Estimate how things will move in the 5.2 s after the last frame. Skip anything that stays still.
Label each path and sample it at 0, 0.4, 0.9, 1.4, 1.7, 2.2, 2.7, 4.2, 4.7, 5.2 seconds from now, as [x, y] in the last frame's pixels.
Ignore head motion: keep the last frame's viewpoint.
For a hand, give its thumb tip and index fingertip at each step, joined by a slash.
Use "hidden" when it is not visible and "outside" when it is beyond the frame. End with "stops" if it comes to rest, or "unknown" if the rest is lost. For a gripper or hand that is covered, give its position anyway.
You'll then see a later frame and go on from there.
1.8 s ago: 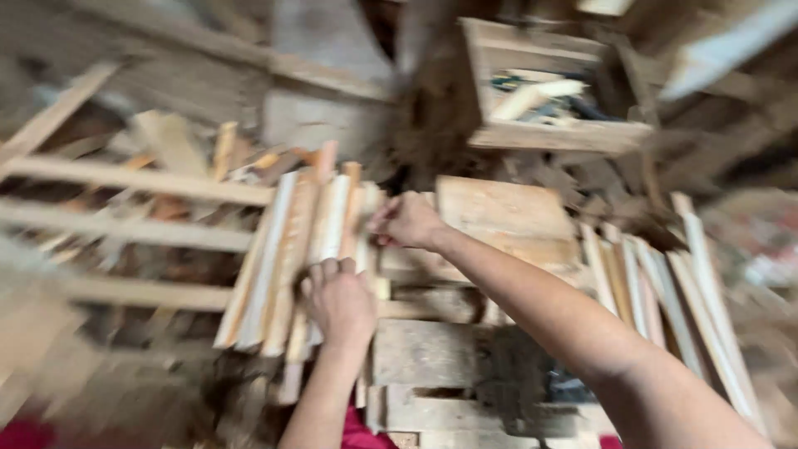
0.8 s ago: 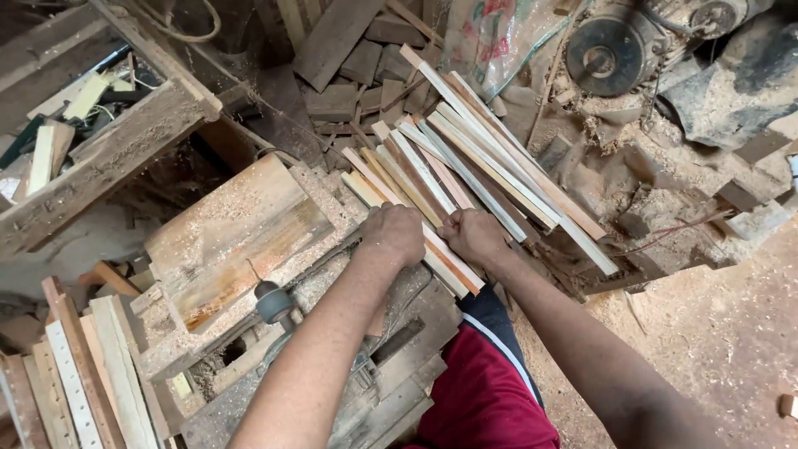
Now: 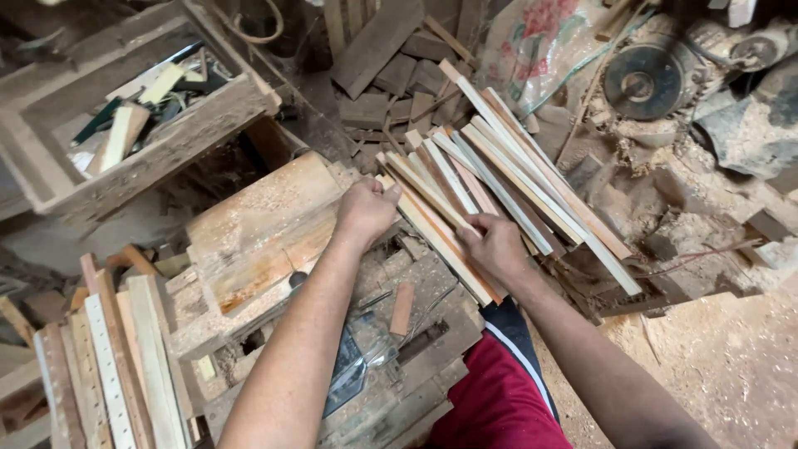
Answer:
pale wooden strip with a tan side: [434, 203] [448, 222] [430, 188] [289, 225] [293, 164] [331, 213] [319, 202] [322, 211] [319, 216] [318, 220]
left hand: [402, 188]/[386, 192] [443, 203]/[424, 197] [416, 177]/[382, 170] [203, 235]/[203, 238] [250, 255]/[240, 251] [239, 264]/[222, 244] [259, 255]/[256, 243] [250, 261]/[254, 247] [256, 264]/[250, 253] [256, 268]/[250, 258]
right hand: [458, 235]/[462, 225] [480, 230]/[487, 230] [470, 221]/[468, 213] [365, 202]/[367, 187] [282, 150]/[294, 136] [313, 232]/[298, 222] [286, 243]/[280, 220] [295, 240]/[295, 214] [300, 240]/[304, 220] [297, 241]/[303, 224]

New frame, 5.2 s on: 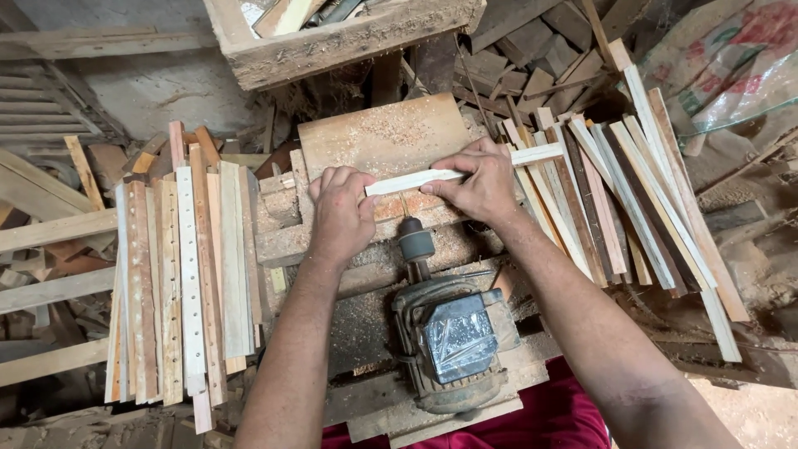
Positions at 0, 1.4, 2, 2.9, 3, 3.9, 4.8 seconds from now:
pale wooden strip with a tan side: [459, 171] [446, 174] [431, 170] [431, 177] [426, 172] [410, 179] [397, 177]

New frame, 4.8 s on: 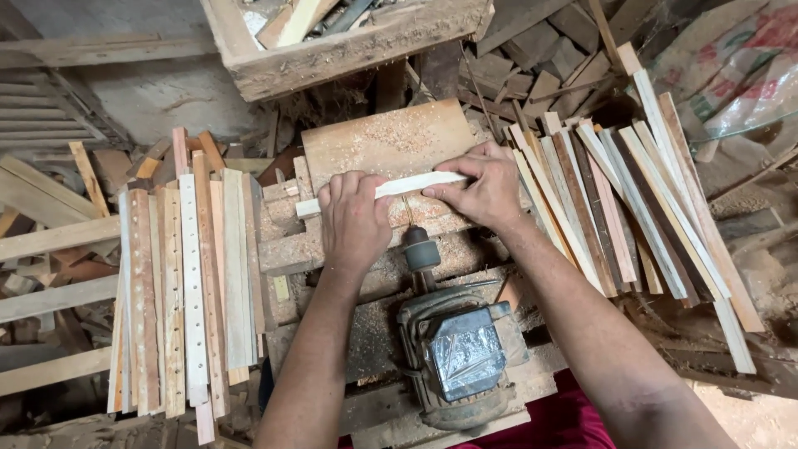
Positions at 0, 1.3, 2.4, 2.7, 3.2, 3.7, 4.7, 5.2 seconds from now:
pale wooden strip with a tan side: [401, 186] [385, 189] [376, 188] [365, 194] [361, 199] [355, 195] [346, 202] [330, 204]
left hand: [386, 199]/[381, 188] [380, 201]/[377, 188] [373, 201]/[367, 188] [381, 200]/[377, 187] [380, 203]/[377, 192] [368, 202]/[369, 188] [381, 206]/[376, 193] [379, 201]/[380, 189]
right hand: [431, 192]/[443, 173] [425, 195]/[433, 176] [429, 191]/[438, 163] [425, 194]/[433, 174] [425, 197]/[432, 179] [427, 190]/[431, 170] [425, 198]/[431, 178] [423, 193]/[427, 174]

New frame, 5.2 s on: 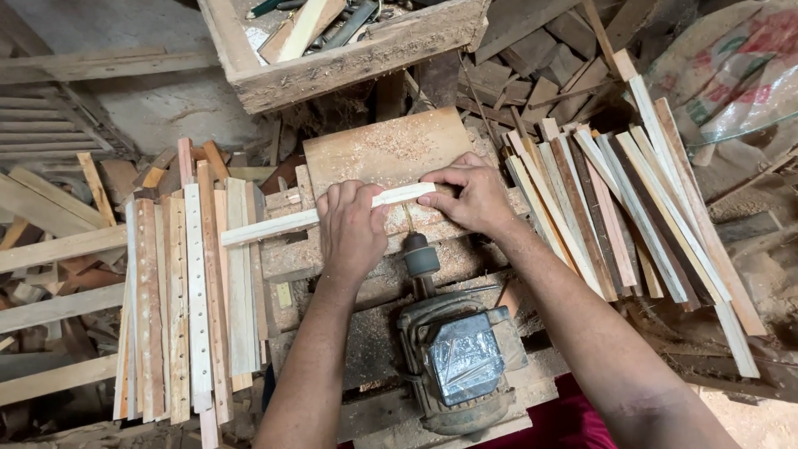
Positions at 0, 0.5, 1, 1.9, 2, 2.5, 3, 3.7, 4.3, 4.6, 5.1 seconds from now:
pale wooden strip with a tan side: [332, 212] [330, 216] [315, 212] [313, 219] [313, 220] [319, 217] [423, 180] [478, 177] [479, 181] stops
left hand: [380, 209]/[380, 197] [382, 214]/[379, 202] [384, 206]/[382, 192] [381, 213]/[378, 201] [380, 213]/[379, 201] [386, 208]/[384, 195] [355, 212]/[356, 199] [391, 207]/[391, 195] [391, 211]/[391, 200] stops
right hand: [423, 200]/[426, 181] [424, 205]/[428, 188] [419, 200]/[415, 182] [418, 205]/[417, 187] [418, 205]/[417, 188] [419, 199]/[419, 183] [429, 189]/[430, 154] [425, 197]/[442, 182] [426, 201]/[446, 187] stops

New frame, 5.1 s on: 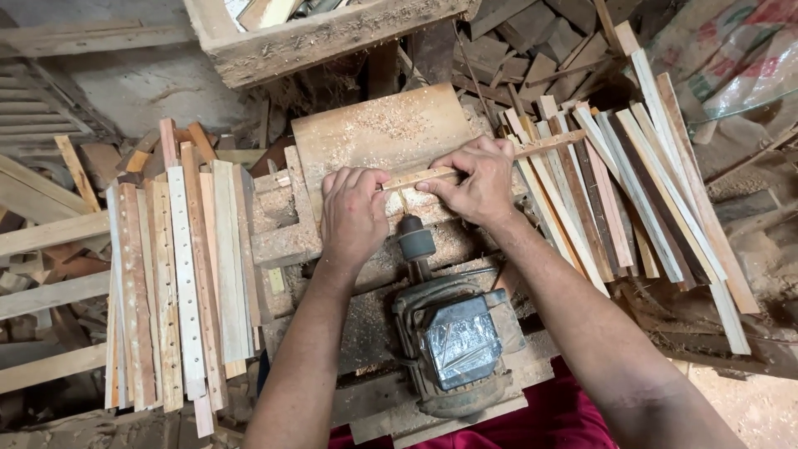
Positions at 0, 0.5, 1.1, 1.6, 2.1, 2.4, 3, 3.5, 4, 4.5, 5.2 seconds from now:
pale wooden strip with a tan side: [479, 161] [480, 161] [462, 160] [462, 162] [463, 163] [463, 164] [462, 165] [446, 162] [448, 165] stops
left hand: [383, 195]/[387, 183] [383, 195]/[387, 183] [373, 194]/[374, 183] [369, 193]/[374, 187] [372, 194]/[375, 189] [371, 195]/[376, 191] [371, 198]/[376, 192] [366, 190]/[368, 180] [370, 193]/[368, 187] stops

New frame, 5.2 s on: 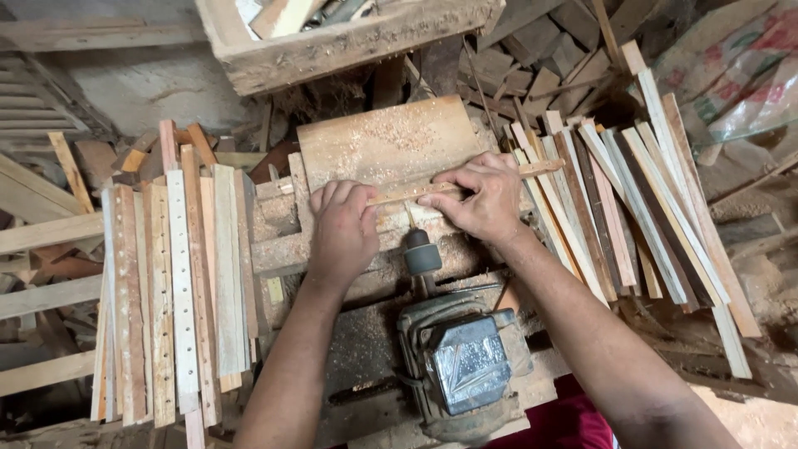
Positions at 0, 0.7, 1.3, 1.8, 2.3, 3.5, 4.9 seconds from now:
pale wooden strip with a tan side: [458, 183] [438, 177] [440, 184] [443, 188] [419, 177] [414, 191] [391, 191]

